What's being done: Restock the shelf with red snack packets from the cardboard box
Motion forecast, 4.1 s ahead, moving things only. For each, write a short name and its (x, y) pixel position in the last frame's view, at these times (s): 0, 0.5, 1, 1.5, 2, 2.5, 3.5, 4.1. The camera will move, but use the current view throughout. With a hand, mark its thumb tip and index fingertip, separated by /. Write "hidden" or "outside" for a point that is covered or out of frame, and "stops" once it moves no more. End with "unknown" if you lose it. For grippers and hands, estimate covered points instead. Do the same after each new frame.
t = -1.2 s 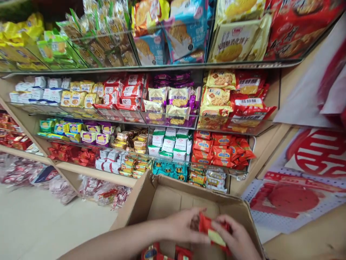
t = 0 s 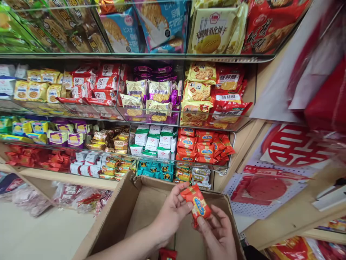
red snack packet with blue oval logo: (197, 204) (227, 173) (222, 137) (226, 134) hidden hidden hidden hidden
left hand: (196, 202)/(191, 185) (205, 189)/(207, 172) (214, 158)/(215, 141) (217, 148)/(218, 133) (213, 144)/(216, 132) (213, 150)/(212, 133) (223, 144)/(223, 131) (223, 149)/(228, 136)
right hand: (201, 219)/(210, 205) (225, 187)/(233, 177) (220, 143)/(227, 142) (231, 136)/(225, 137) (217, 138)/(217, 131) (220, 146)/(219, 134) (221, 200)/(219, 183) (213, 227)/(208, 213)

